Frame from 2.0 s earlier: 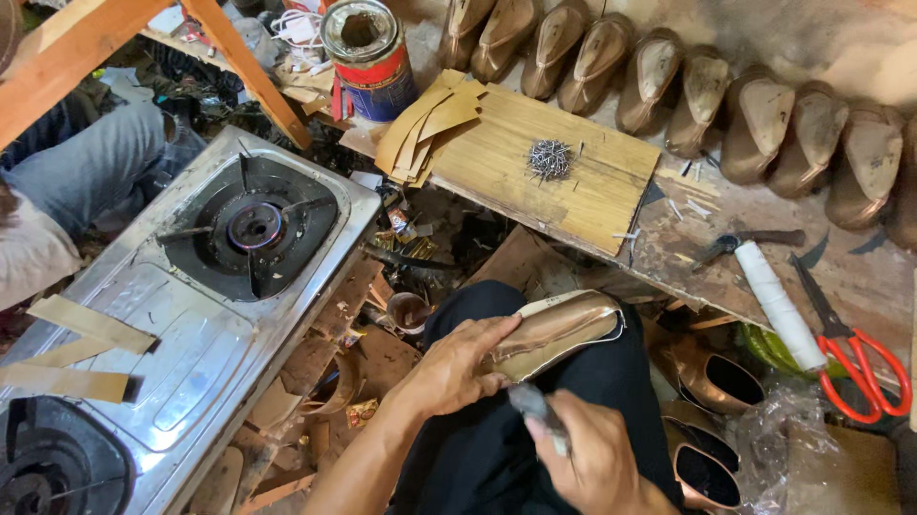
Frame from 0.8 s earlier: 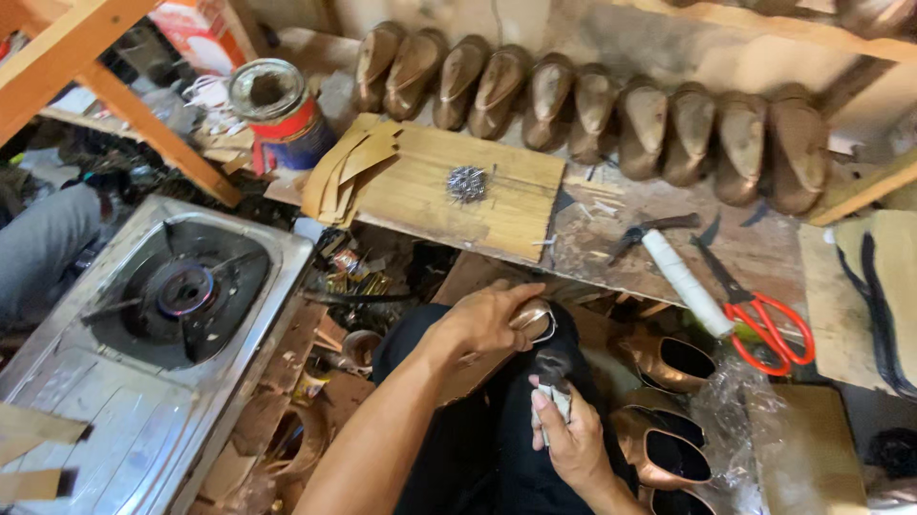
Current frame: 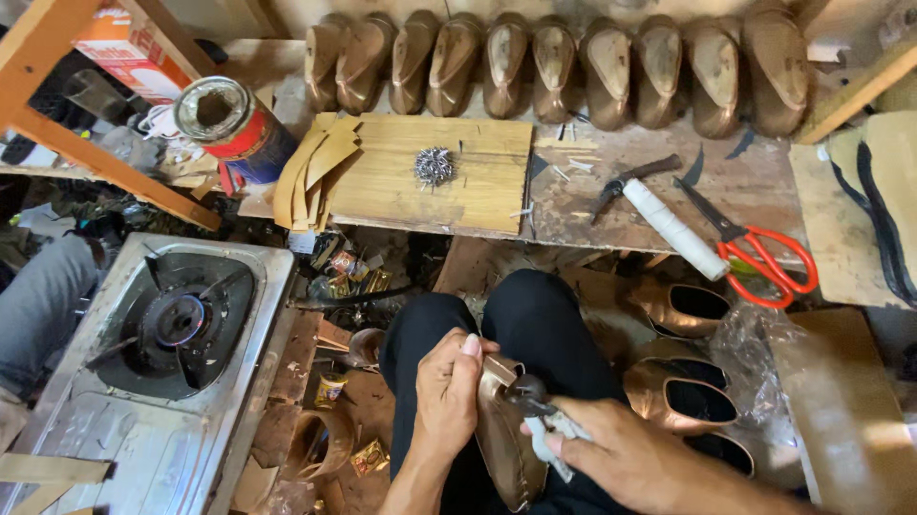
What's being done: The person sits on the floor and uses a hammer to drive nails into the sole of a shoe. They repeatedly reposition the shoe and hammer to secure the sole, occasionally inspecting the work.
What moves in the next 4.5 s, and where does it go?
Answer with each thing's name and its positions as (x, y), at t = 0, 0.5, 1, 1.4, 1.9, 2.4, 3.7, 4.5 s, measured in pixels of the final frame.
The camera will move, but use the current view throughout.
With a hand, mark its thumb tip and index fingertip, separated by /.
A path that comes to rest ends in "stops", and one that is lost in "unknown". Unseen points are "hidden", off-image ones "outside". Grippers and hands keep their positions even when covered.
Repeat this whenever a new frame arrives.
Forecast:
pincers with white-wrapped handles: (549, 422) (548, 405) (549, 398) (554, 396) (551, 376) (536, 379) (539, 387) (537, 401)
left hand: (469, 340)/(491, 355) (476, 342)/(497, 357) (471, 342)/(495, 357) (457, 336)/(484, 347) (520, 377)/(485, 309) (505, 361)/(501, 321) (504, 364)/(502, 332) (499, 378)/(499, 341)
right hand: (557, 439)/(542, 435) (550, 422)/(557, 419) (547, 422)/(560, 434) (553, 419)/(551, 405) (551, 393)/(547, 381) (542, 409)/(535, 359) (545, 410)/(539, 348) (544, 427)/(540, 367)

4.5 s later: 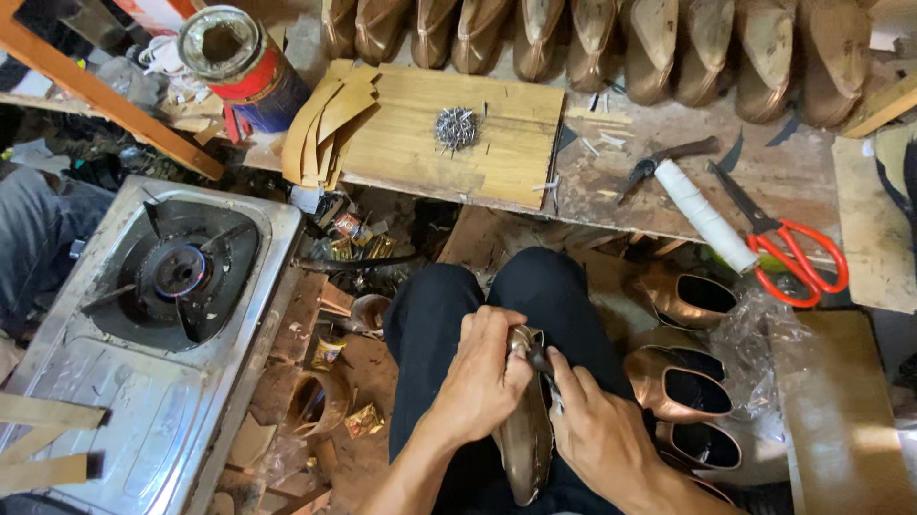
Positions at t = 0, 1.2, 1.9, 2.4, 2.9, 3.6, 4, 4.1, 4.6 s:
bronze shoe on a last: (523, 418) (516, 426) (513, 405) (510, 406) (474, 342) (479, 338) (481, 340) (484, 342) (481, 348)
pincers with white-wrapped handles: (550, 383) (536, 406) (602, 460) (544, 397) (531, 415) (498, 407) (512, 433) (526, 446) (511, 450)
left hand: (516, 358)/(517, 320) (504, 352)/(507, 333) (474, 311)/(497, 318) (462, 307)/(483, 311) (455, 352)/(450, 313) (450, 346)/(445, 314) (454, 360)/(448, 330) (460, 374)/(451, 338) (461, 383)/(459, 347)
right hand: (556, 410)/(556, 350) (543, 409)/(533, 355) (548, 401)/(556, 371) (534, 370)/(552, 364) (515, 380)/(498, 359) (500, 385)/(489, 328) (506, 407)/(490, 342) (522, 424)/(498, 358) (504, 422)/(491, 365)

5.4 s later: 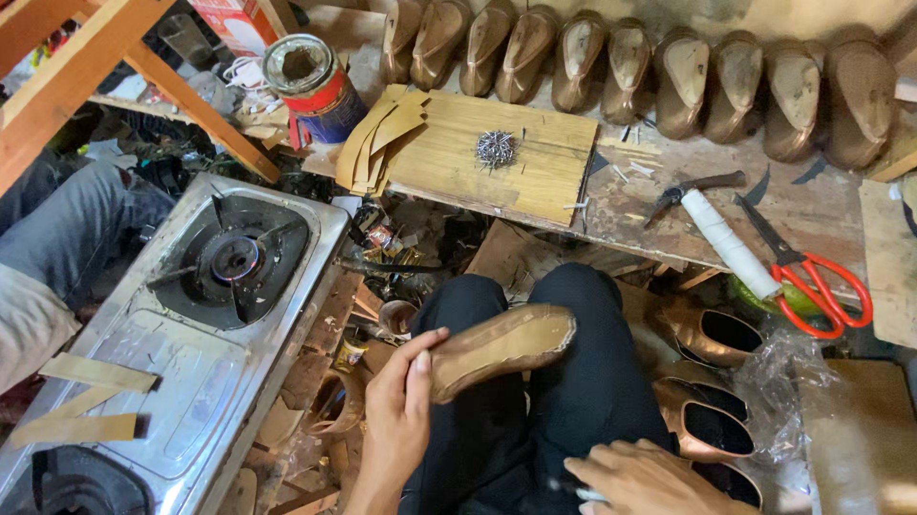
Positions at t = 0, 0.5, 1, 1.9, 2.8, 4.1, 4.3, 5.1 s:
bronze shoe on a last: (499, 349) (527, 321) (529, 329) (530, 325) (539, 319) (548, 334) (543, 336) (554, 363)
pincers with white-wrapped handles: (587, 494) (585, 463) stops
hammer with white-wrapped handle: (718, 232) (718, 232) (709, 219) (511, 369) (560, 373) (630, 357) (816, 392) (707, 392)
left hand: (427, 357)/(440, 337) (482, 360)/(466, 308) (491, 373)/(469, 321) (485, 370)/(455, 315) (495, 355)/(464, 308) (531, 368)/(520, 300) (528, 370)/(521, 300) (541, 396)/(530, 334)
right hand: (582, 510)/(566, 462) (622, 365)/(618, 328) (696, 222)/(704, 187) (500, 388)/(500, 363) (540, 397)/(539, 363) (619, 369)/(626, 345) (754, 400)/(756, 354) (685, 406)/(689, 387)

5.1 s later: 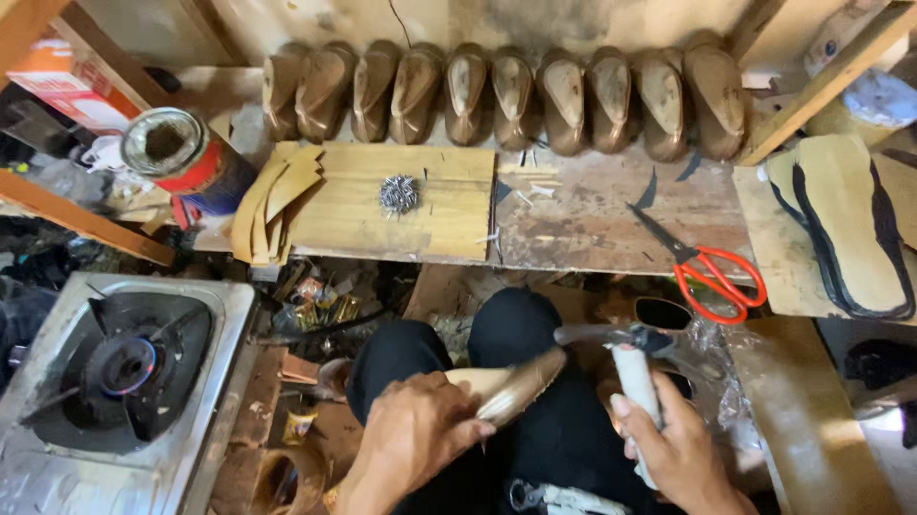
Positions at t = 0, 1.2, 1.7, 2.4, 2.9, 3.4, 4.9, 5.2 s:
bronze shoe on a last: (494, 391) (479, 359) (461, 360) (461, 360) (461, 360) (461, 360) (485, 389) (474, 388)
hammer with white-wrapped handle: (636, 386) (653, 347) (583, 386) (585, 375) (588, 367) (580, 365) (577, 322) (574, 345)
tan strip: hidden hidden hidden (247, 207) (83, 302) (195, 354) (487, 360) (479, 375)
left hand: (485, 429)/(463, 369) (455, 395)/(463, 334) (410, 316)/(402, 296) (222, 215)/(216, 211) (142, 345)/(117, 343) (189, 420)/(194, 409) (396, 372)/(413, 359) (382, 380)/(405, 363)
right hand: (621, 403)/(622, 382) (605, 353)/(612, 335) (566, 401)/(576, 376) (565, 380)/(576, 352) (571, 381)/(578, 350) (560, 392)/(573, 346) (555, 343)/(566, 325) (548, 367)/(561, 344)

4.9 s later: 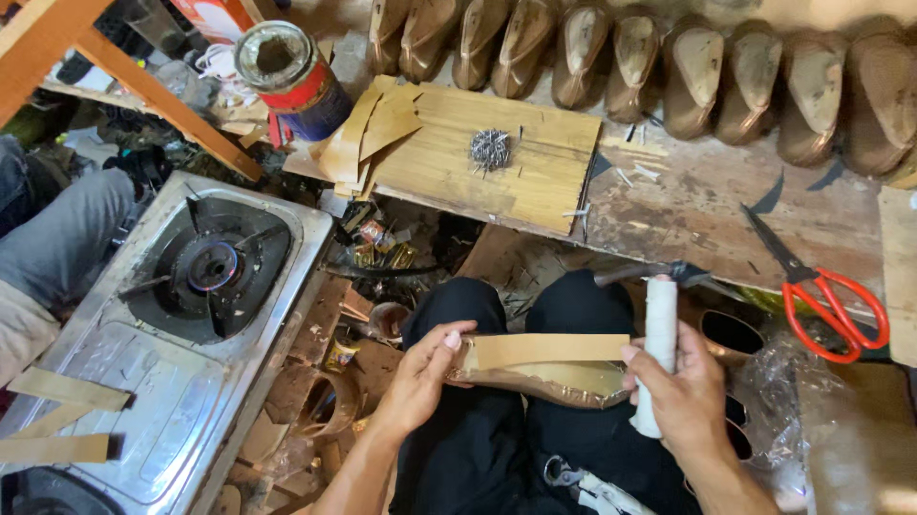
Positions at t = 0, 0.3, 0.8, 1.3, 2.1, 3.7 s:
bronze shoe on a last: (542, 376) (529, 371) (529, 372) (526, 371) (533, 353) hidden
hammer with white-wrapped handle: (659, 332) (650, 355) (647, 370) (642, 374) (565, 426) (678, 229)
tan strip: (552, 349) (541, 363) (539, 371) (538, 378) (534, 359) hidden
left hand: (458, 340)/(475, 329) (445, 344)/(467, 332) (470, 371)/(472, 336) (471, 366)/(473, 343) (466, 356)/(464, 336) (489, 359)/(485, 327)
right hand: (629, 349)/(644, 332) (615, 371)/(633, 351) (611, 384)/(631, 363) (607, 390)/(632, 362) (568, 446)/(571, 395) (676, 258)/(689, 212)

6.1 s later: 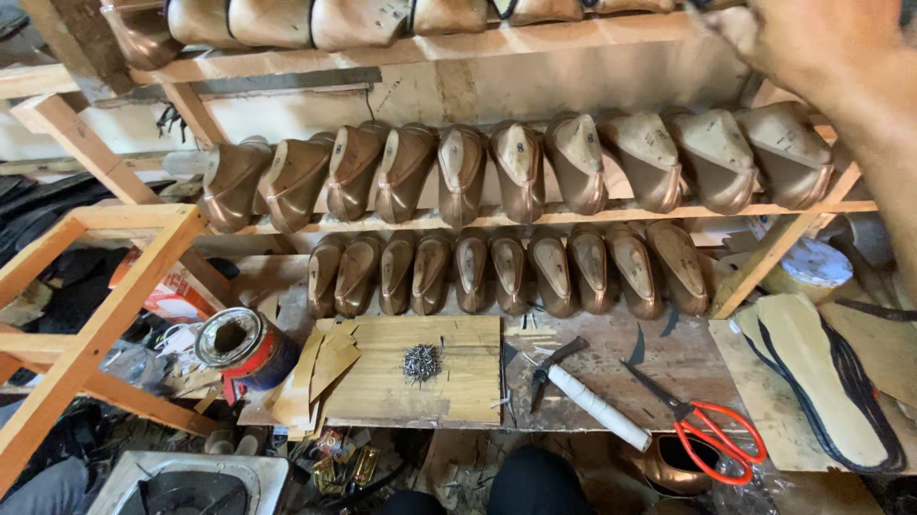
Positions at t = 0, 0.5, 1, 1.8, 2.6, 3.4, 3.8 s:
bare wooden shoe last: (728, 23) (760, 203) outside (474, 509) (474, 509) (474, 509) (468, 502)
right hand: (731, 70)/(739, 18) (855, 407)/(880, 355) (593, 451)/(572, 449) (544, 501)/outside outside outside outside

